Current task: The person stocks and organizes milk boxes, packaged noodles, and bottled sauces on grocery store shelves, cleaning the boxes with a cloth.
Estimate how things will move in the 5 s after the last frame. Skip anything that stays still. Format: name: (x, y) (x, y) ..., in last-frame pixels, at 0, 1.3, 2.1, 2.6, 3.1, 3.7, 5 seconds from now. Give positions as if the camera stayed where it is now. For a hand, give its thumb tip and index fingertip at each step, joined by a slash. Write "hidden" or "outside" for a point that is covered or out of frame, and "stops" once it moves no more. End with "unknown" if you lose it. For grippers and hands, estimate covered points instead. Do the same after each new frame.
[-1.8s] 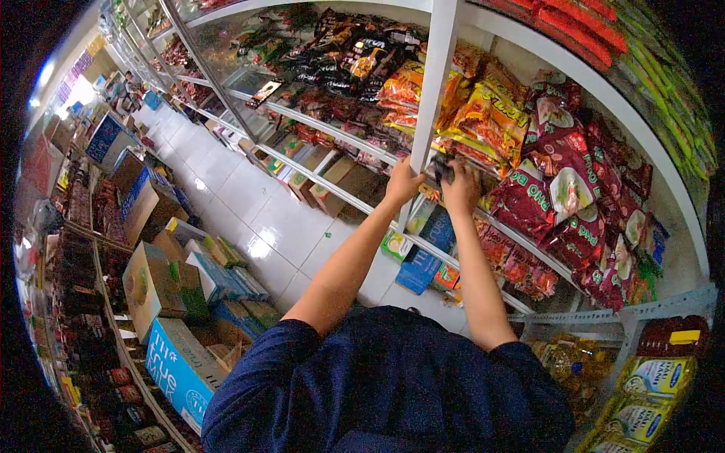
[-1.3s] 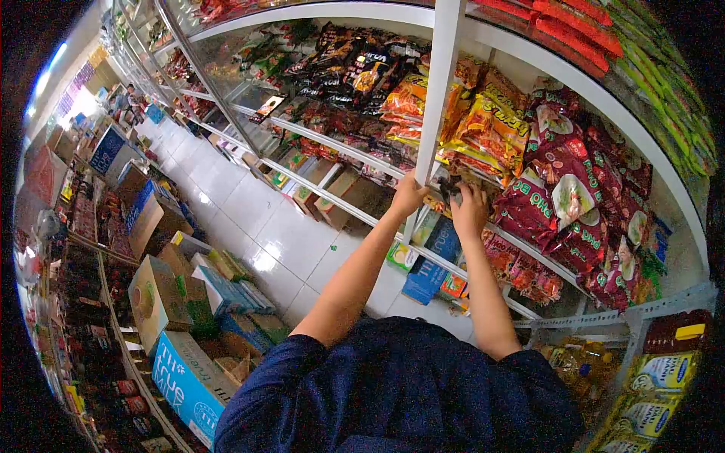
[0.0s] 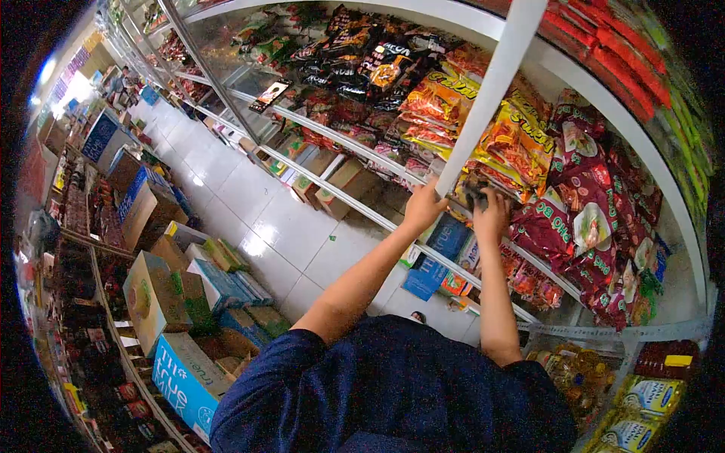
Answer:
dark gray cleaning cloth: (476, 196) (455, 216) (393, 147) (366, 121) (345, 111) (350, 110) (353, 233)
left hand: (445, 199)/(440, 178) (436, 208)/(438, 177) (397, 160)/(394, 145) (371, 139)/(369, 123) (351, 123)/(350, 114) (349, 114)/(351, 108) (357, 241)/(355, 230)
right hand: (478, 203)/(484, 190) (452, 224)/(461, 213) (396, 202)/(404, 189) (398, 201)/(404, 197) (401, 200)/(405, 198) (403, 199)/(406, 200) (402, 208)/(406, 206)

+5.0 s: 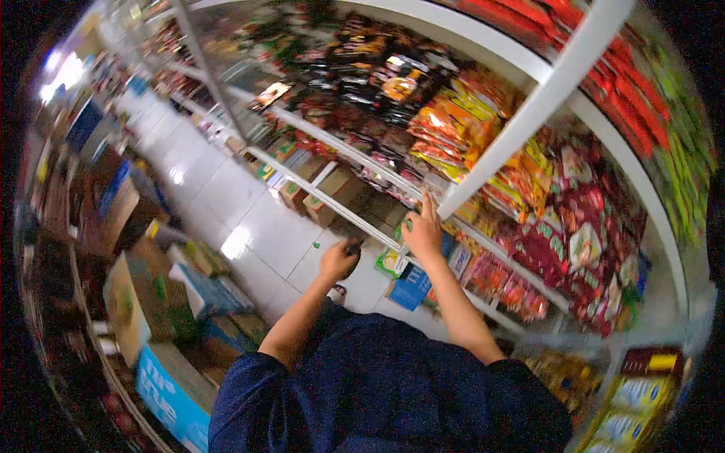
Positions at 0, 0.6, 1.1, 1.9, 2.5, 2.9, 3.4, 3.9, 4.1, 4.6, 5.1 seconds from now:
dark gray cleaning cloth: (352, 245) (276, 327) (192, 304) (143, 176) (167, 94) (206, 65) (204, 62) (212, 68) (201, 63) (205, 60) (218, 68)
left hand: (357, 253)/(355, 242) (283, 336)/(273, 322) (197, 314)/(183, 306) (138, 178)/(140, 179) (164, 97)/(164, 88) (206, 70)/(208, 65) (206, 66)/(205, 64) (210, 74)/(214, 61) (202, 66)/(203, 59) (205, 65)/(205, 58) (215, 72)/(218, 65)
right hand: (406, 223)/(410, 221) (293, 333)/(275, 309) (198, 310)/(191, 294) (141, 178)/(144, 170) (190, 110)/(193, 111) (278, 97)/(283, 100) (304, 113)/(313, 121) (211, 94)/(212, 92) (202, 79)/(207, 73) (211, 81)/(217, 74) (213, 83)/(220, 76)

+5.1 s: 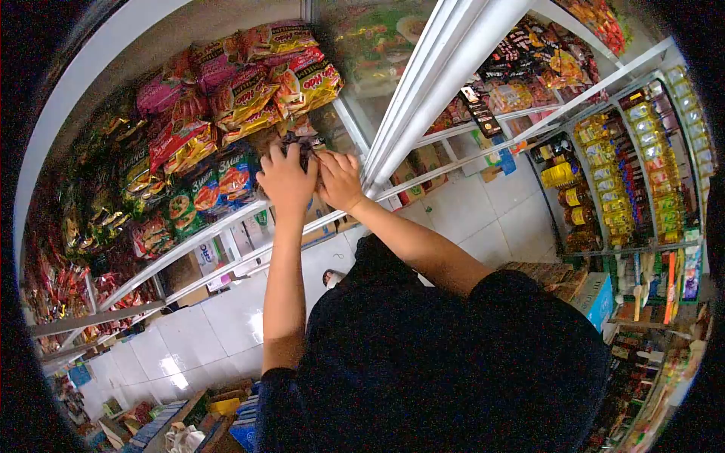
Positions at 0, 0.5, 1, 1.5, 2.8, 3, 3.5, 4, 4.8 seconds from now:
dark gray cleaning cloth: (298, 151) (225, 178) (263, 168) (322, 135) (255, 168) (320, 144) (312, 148) (325, 146) (287, 173)
left hand: (305, 160)/(287, 148) (230, 177)/(211, 175) (248, 158)/(236, 144) (238, 168)/(224, 158) stops
right hand: (313, 182)/(312, 159) (312, 182)/(312, 160) (271, 183)/(271, 159) (314, 155)/(314, 130) (254, 197)/(249, 176) (313, 154)/(317, 134) (304, 157)/(308, 136) (309, 161)/(313, 140) (283, 191)/(276, 170)

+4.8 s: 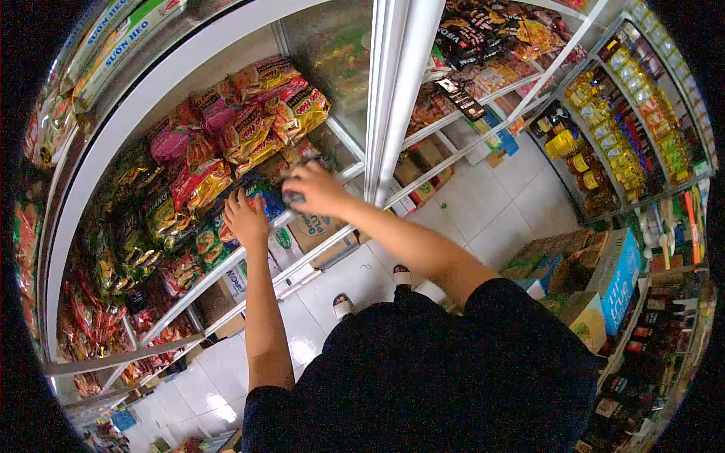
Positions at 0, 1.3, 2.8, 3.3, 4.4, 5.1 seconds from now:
dark gray cleaning cloth: (297, 190) (223, 219) (223, 214) (278, 197) (309, 162) (251, 216)
left hand: (258, 195)/(239, 189) (234, 218)/(216, 217) (238, 223)/(218, 213) (282, 206)/(263, 190) (234, 227)/(223, 211) (226, 226)/(221, 214)
right hand: (296, 207)/(286, 189) (447, 134)/(444, 132) (419, 103)/(418, 86) (416, 110)/(426, 92) (300, 177)/(310, 157) (251, 221)/(258, 204)

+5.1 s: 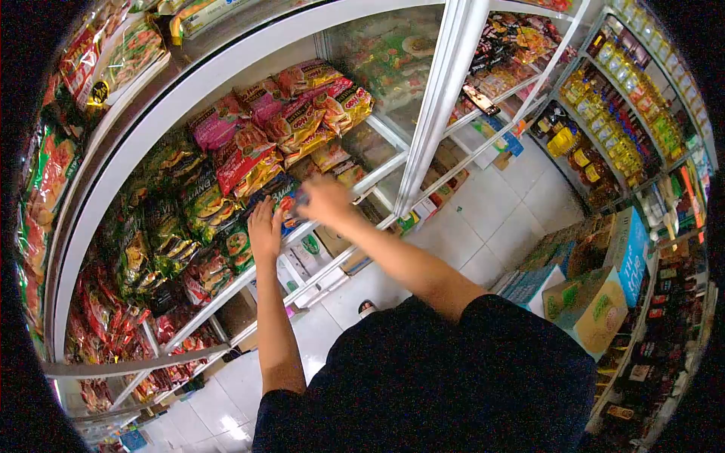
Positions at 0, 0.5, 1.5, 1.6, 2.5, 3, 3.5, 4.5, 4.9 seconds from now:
dark gray cleaning cloth: (305, 200) (336, 164) (335, 160) (314, 192) (315, 183) (327, 168) (259, 214) (221, 75) (268, 230)
left hand: (279, 209)/(270, 201) (276, 211)/(267, 204) (283, 213)/(263, 204) (283, 213)/(262, 204) (283, 214)/(261, 206) (295, 201)/(275, 193) (271, 226)/(251, 217) (221, 87)/(201, 39) (272, 231)/(254, 219)
right hand: (305, 205)/(311, 189) (333, 175)/(344, 158) (334, 173)/(339, 151) (319, 200)/(317, 175) (326, 192)/(325, 167) (332, 176)/(337, 159) (434, 150)/(431, 147) (421, 3)/outside (388, 154)/(382, 139)

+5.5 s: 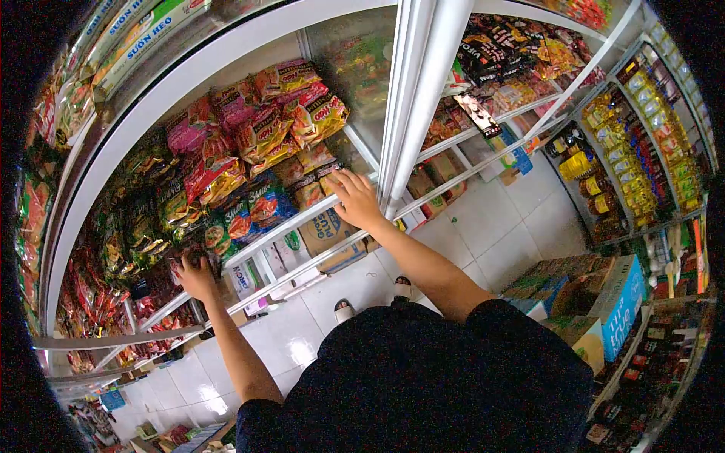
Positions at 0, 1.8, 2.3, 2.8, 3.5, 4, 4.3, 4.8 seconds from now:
dark gray cleaning cloth: (195, 259) (273, 249) (213, 278) (217, 271) (235, 265) (275, 238) (292, 214) (255, 248)
left hand: (203, 256)/(186, 250) (251, 248)/(257, 230) (205, 281)/(203, 265) (215, 267)/(217, 252) (226, 255)/(229, 239) (254, 228)/(266, 211) (273, 217)/(280, 201) (247, 235)/(251, 228)
right hand: (337, 203)/(329, 179) (461, 137)/(463, 126) (428, 134)/(434, 122) (413, 148)/(423, 129) (412, 147)/(425, 131) (405, 144)/(413, 128) (406, 144)/(412, 128) (409, 141)/(419, 129)

